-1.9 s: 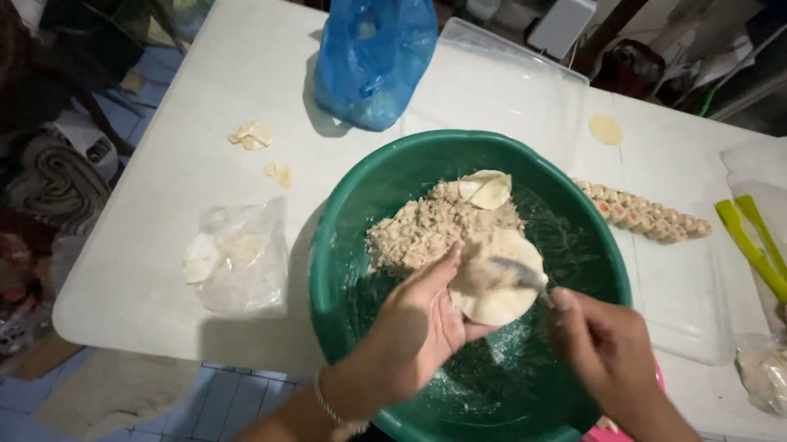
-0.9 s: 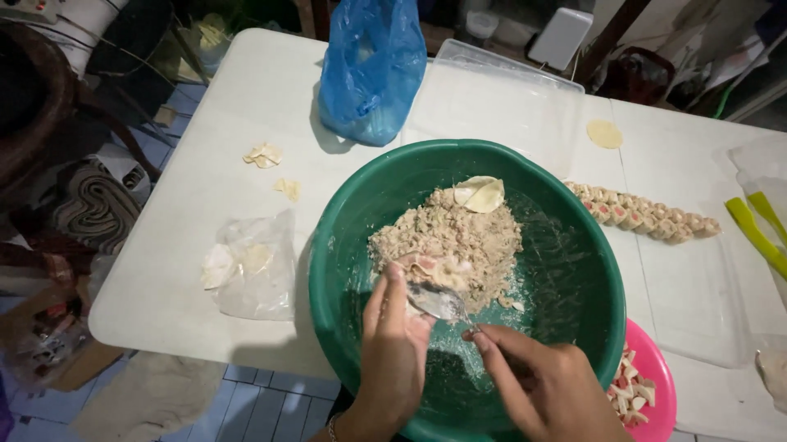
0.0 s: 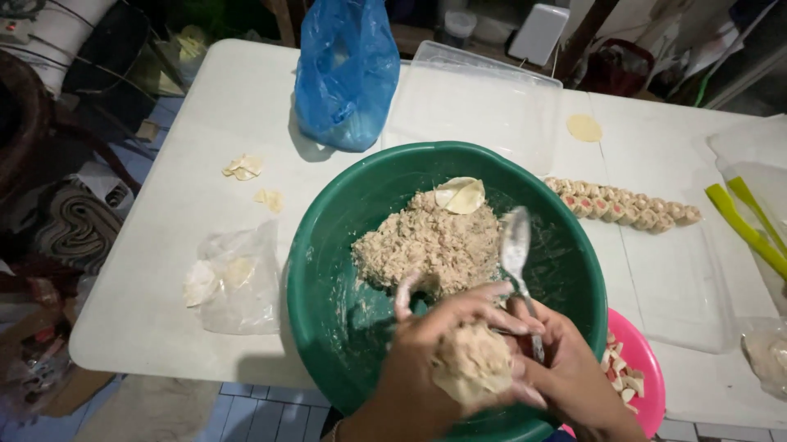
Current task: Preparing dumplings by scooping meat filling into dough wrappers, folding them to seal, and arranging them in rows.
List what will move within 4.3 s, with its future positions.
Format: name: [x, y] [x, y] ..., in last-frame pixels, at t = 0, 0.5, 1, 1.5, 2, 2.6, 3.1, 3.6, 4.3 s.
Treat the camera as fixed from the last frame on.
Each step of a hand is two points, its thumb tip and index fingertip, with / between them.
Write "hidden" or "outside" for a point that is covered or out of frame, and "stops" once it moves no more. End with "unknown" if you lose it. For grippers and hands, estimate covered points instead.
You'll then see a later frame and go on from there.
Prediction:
metal spoon: [518, 273] [505, 294] [463, 290] [441, 304] [454, 237] [480, 279] [445, 293] [450, 284] [448, 287]
dumpling (wrapper with meat filling): [473, 365] [413, 278] [411, 280] [413, 294] [357, 254] [376, 279] [393, 285] [396, 274] [393, 280]
left hand: [528, 396]/[509, 330] [421, 296]/[447, 253] [388, 286]/[430, 266] [428, 313]/[431, 296] [363, 284]/[365, 252] [411, 319]/[387, 289] [426, 314]/[420, 277] [401, 305]/[415, 255] [426, 309]/[425, 265]
right hand: [505, 361]/[528, 347] [533, 332]/[547, 378] [489, 344]/[491, 317] [465, 324]/[446, 323] [474, 260]/[472, 266] [514, 317]/[512, 316] [481, 327]/[485, 319] [485, 314]/[503, 332] [481, 321]/[495, 324]

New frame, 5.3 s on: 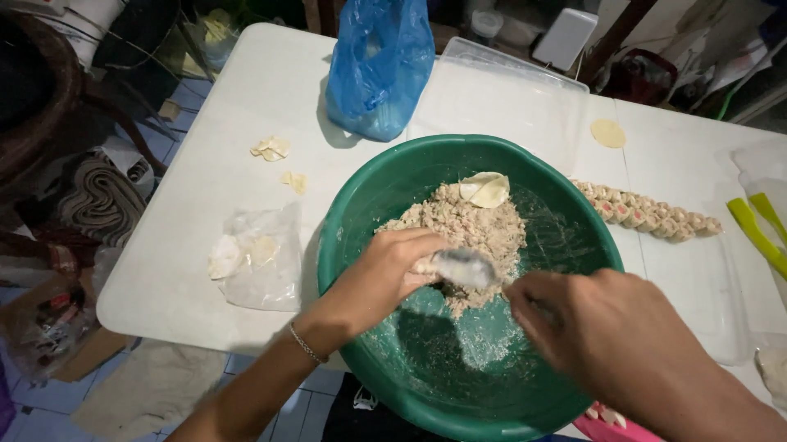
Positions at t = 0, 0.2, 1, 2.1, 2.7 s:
metal spoon: [481, 274] [478, 291] [483, 271] [462, 282] [488, 308]
left hand: [435, 284]/[457, 254] [456, 293]/[444, 266] [462, 292]/[455, 255] [453, 289]/[460, 267] [436, 277]/[440, 248]
right hand: [513, 301]/[524, 324] [514, 318]/[535, 340] [512, 305]/[528, 314] [488, 308]/[509, 323] [511, 315]/[529, 336]

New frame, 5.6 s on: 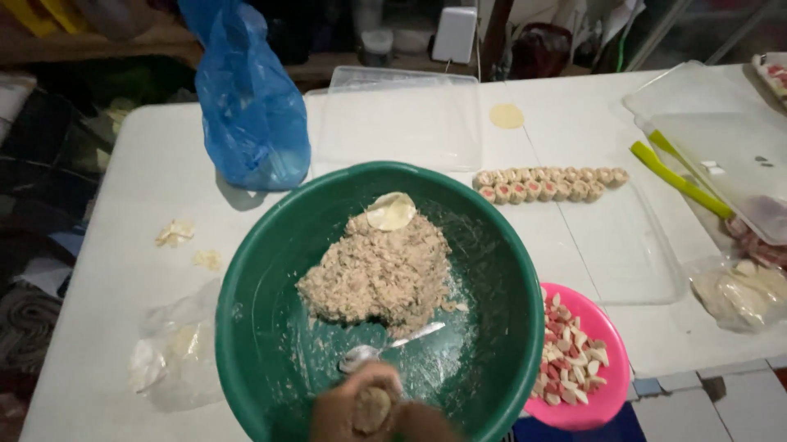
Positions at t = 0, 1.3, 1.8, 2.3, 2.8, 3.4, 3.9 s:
dumpling (wrapper with meat filling): [373, 409] [381, 386] [449, 354] [430, 372] [418, 354] [417, 343] [412, 374]
small crab stick slice: hidden [574, 343] [476, 371] [429, 366] [433, 342] [431, 334] [420, 363]
left hand: [428, 405]/[405, 394] [429, 402]/[422, 383] [483, 373]/[475, 352] [460, 382]/[446, 373] [447, 379]/[452, 347] [455, 369]/[455, 329] [448, 374]/[442, 373]
right hand: outside [577, 358]/[570, 337] [499, 398]/[486, 370] [436, 385]/[430, 366] [465, 399]/[452, 353] [454, 421]/[447, 357] [429, 424]/[425, 370]

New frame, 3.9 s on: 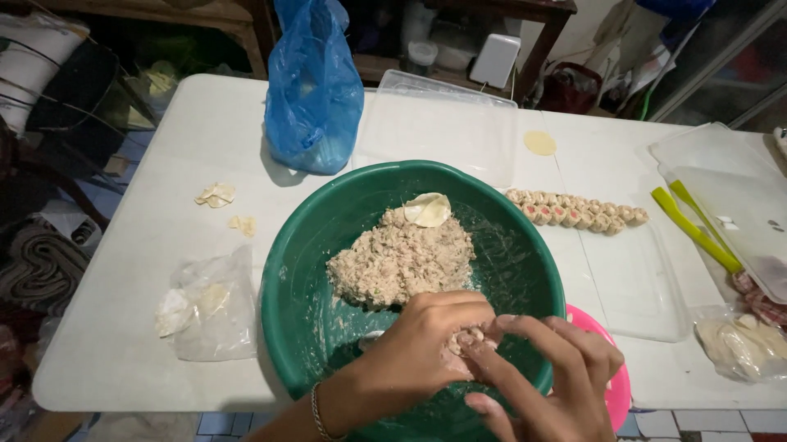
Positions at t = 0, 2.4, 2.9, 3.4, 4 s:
dumpling (wrapper with meat filling): [467, 344] [644, 224] stops
right hand: [472, 393]/[471, 346] [640, 244]/[645, 220] [642, 238]/[643, 216] [663, 229]/[671, 198] [475, 323]/[461, 305]

